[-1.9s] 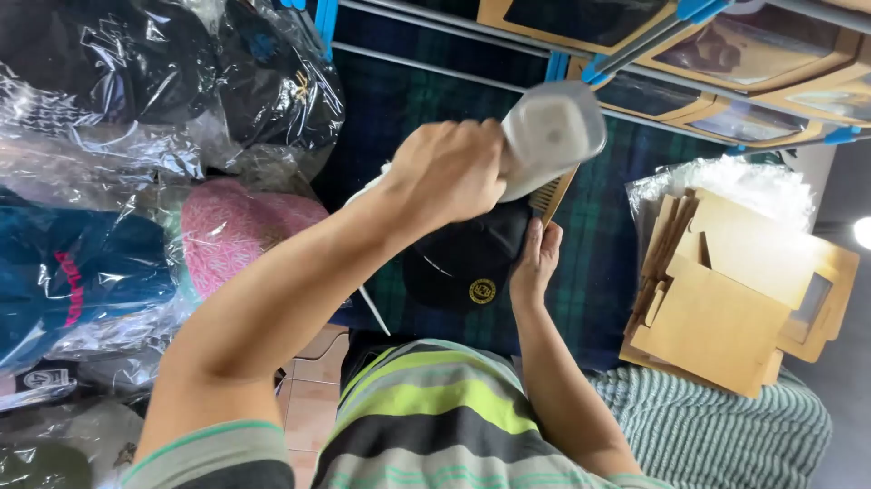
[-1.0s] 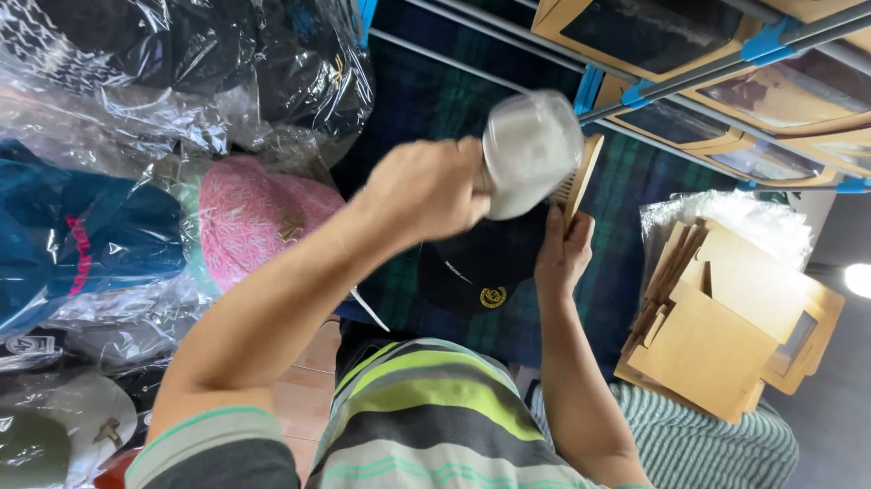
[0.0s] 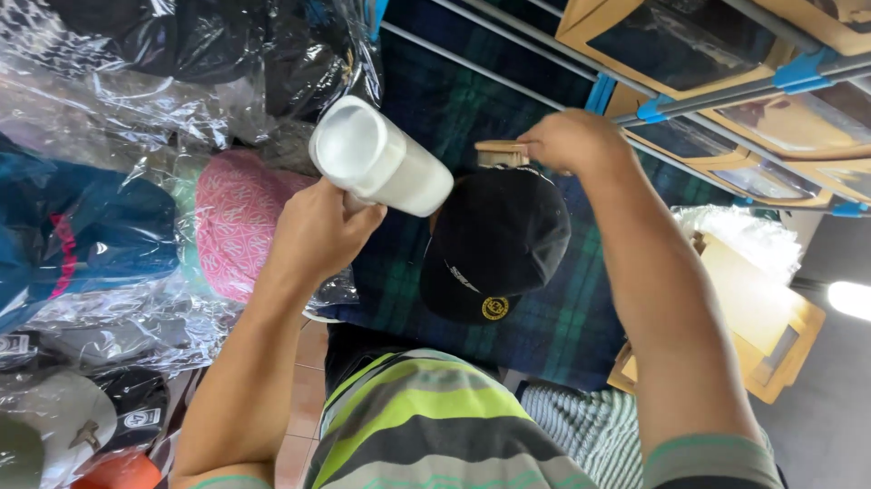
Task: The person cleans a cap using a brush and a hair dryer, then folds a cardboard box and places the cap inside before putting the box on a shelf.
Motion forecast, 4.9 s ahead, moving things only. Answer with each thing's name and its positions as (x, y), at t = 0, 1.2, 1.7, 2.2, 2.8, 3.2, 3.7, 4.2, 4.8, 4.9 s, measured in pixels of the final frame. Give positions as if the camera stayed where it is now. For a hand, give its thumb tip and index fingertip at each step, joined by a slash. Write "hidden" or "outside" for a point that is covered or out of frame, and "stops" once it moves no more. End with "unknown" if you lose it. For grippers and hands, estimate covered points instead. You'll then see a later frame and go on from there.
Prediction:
white handheld steamer (hair dryer): (380, 162) (462, 112) (381, 177) (487, 227) (436, 216) (382, 214) (343, 251) (320, 295) (507, 208) (558, 188)
wooden brush: (506, 152) (595, 202) (597, 202) (585, 195) (588, 203) (582, 203) (469, 270) (449, 186) (580, 192) (581, 213)
left hand: (372, 206)/(353, 193) (441, 142)/(430, 138) (380, 225)/(354, 212) (445, 257)/(426, 254) (424, 252)/(390, 273) (385, 248)/(372, 250) (360, 278)/(353, 293) (336, 319)/(326, 313) (478, 239)/(460, 247) (503, 217)/(489, 219)
right hand: (525, 152)/(520, 154) (568, 242)/(600, 225) (562, 242)/(606, 227) (546, 232)/(595, 220) (546, 232)/(597, 221) (548, 236)/(593, 226) (512, 291)/(502, 272) (480, 176)/(487, 177) (573, 234)/(592, 212) (570, 230)/(590, 209)

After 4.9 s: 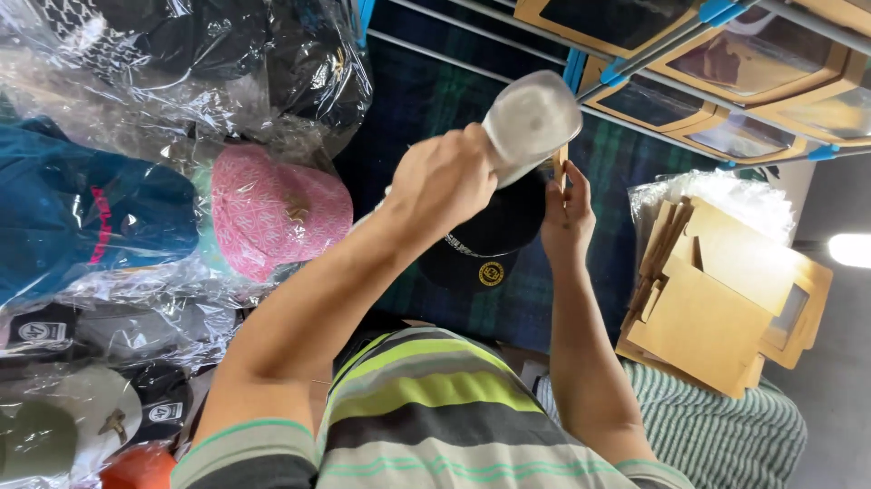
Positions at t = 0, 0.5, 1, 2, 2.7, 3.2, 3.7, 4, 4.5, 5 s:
white handheld steamer (hair dryer): (528, 126) (383, 206) (385, 196) (336, 157) (372, 202) (399, 252) (474, 235) (409, 278) (375, 268) (341, 261)
wooden brush: (559, 163) (557, 140) (557, 139) (434, 184) (547, 179) (555, 231) (586, 259) (586, 259) (556, 236) (441, 299)
left hand: (483, 160)/(470, 163) (385, 237)/(377, 252) (394, 220)/(387, 233) (353, 188)/(332, 192) (387, 242)/(371, 224) (413, 279)/(392, 252) (460, 273)/(447, 243) (400, 309)/(389, 284) (392, 293)/(372, 281) (366, 296)/(345, 282)
right hand: (554, 185)/(570, 164) (541, 186)/(571, 169) (540, 186)/(571, 170) (458, 200)/(470, 207) (559, 214)/(561, 195) (539, 243)/(550, 247) (506, 164)/(500, 140) (512, 166)/(507, 142) (543, 264)/(554, 263) (474, 311)/(464, 290)

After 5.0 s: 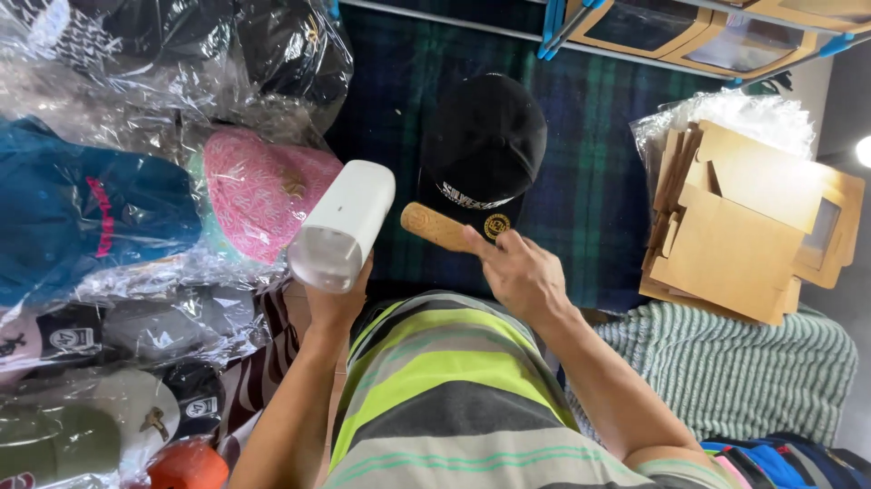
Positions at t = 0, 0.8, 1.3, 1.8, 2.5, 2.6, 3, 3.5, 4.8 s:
white handheld steamer (hair dryer): (343, 225) (394, 204) (448, 234) (517, 221) (412, 229) (421, 234) (364, 188) (326, 201) (533, 247)
wooden brush: (441, 228) (583, 128) (530, 56) (525, 63) (525, 54) (525, 51) (504, 64) (450, 198) (558, 83)
left hand: (373, 259)/(350, 246) (408, 231)/(387, 210) (443, 273)/(417, 253) (487, 241)/(468, 233) (443, 246)/(437, 244) (451, 253)/(449, 255) (396, 206)/(392, 207) (359, 220)/(361, 241) (492, 258)/(497, 250)
right hand: (483, 255)/(469, 235) (574, 184)/(597, 156) (525, 109)/(545, 73) (522, 108)/(538, 69) (532, 106)/(557, 71) (532, 105)/(558, 71) (527, 108)/(545, 70) (484, 230)/(480, 214) (529, 120)/(555, 130)

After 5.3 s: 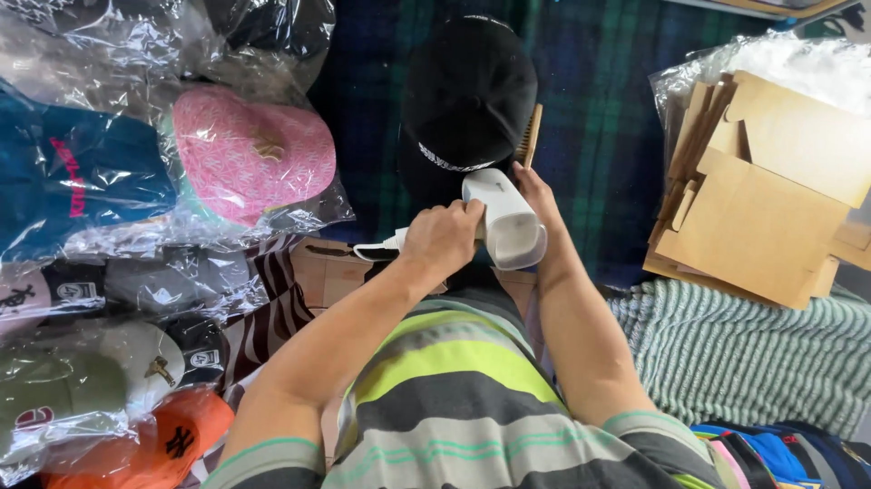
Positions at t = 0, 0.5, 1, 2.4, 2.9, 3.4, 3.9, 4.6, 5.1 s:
white handheld steamer (hair dryer): (502, 219) (401, 199) (332, 94) (320, 64) (327, 52) stops
wooden brush: (529, 137) (547, 148) (558, 167) (562, 130) (568, 125) stops
black cap with white lettering and gold sticker: (465, 106) (465, 106) (465, 106) (465, 106) (465, 106) (473, 83) (478, 6) outside outside
brown cardboard box with window: (768, 190) (768, 190) (768, 190) (768, 190) (768, 190) (768, 190) (768, 190) (768, 190) (774, 173)
left hand: (469, 236)/(468, 216) (386, 224)/(365, 211) (356, 113)/(354, 123) (331, 88)/(326, 107) (381, 104)/(365, 93) (400, 54)/(413, 50) outside (464, 85)/(469, 91) (752, 201)/(761, 188)
right hand: (521, 163)/(516, 174) (533, 164)/(531, 186) (541, 187)/(544, 182) (545, 171)/(559, 152) (544, 142)/(550, 136) (558, 81)/(532, 75) outside (620, 127)/(622, 122) (826, 190)/(855, 195)

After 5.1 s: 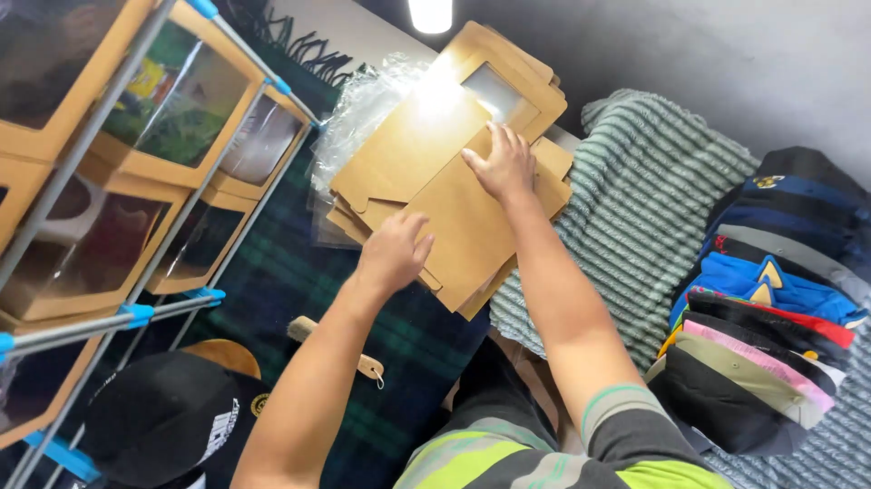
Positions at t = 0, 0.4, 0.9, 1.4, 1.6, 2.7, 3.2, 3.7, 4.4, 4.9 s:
brown cardboard box with window: (442, 170) (438, 203) (437, 181) (318, 350) (268, 424) (190, 476) (201, 487) (285, 387) outside outside
left hand: (431, 237)/(428, 219) (434, 193)/(419, 134) (425, 239)/(421, 228) outside outside outside outside outside outside outside
right hand: (465, 156)/(487, 127) (459, 180)/(463, 146) (434, 255)/(420, 243) (390, 410)/(402, 365) (353, 428)/(350, 421) (224, 436)/(211, 437) (193, 448)/(198, 424) (317, 420)/(315, 393) (322, 455)/(301, 428) (317, 401)/(286, 428)

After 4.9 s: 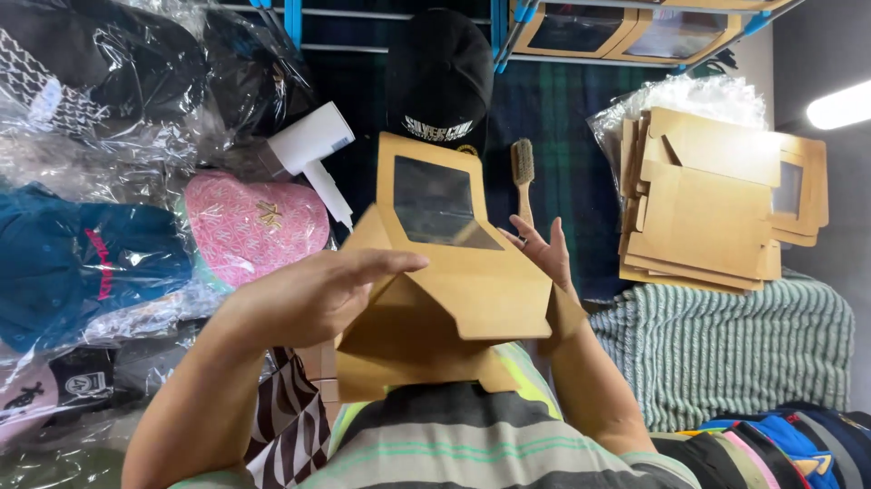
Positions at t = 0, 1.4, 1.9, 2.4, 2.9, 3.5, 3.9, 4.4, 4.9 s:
brown cardboard box with window: (449, 278) (445, 228) (439, 227) (446, 233) (446, 237) (443, 234) (438, 238) (456, 260) (492, 236)
left hand: (363, 282)/(430, 250) (426, 227)/(411, 200) (386, 198)/(395, 189) (381, 206)/(390, 209) (404, 215)/(400, 210) (417, 217)/(387, 198) (415, 207)/(402, 202) (441, 204)/(440, 205) (432, 250)/(397, 209)
right hand: (565, 220)/(509, 215) (516, 186)/(512, 176) (519, 185)/(524, 170) (524, 224)/(542, 176) (518, 249)/(520, 196) (507, 247)/(509, 227) (511, 236)/(495, 206) (485, 258)/(490, 249) (566, 226)/(558, 235)

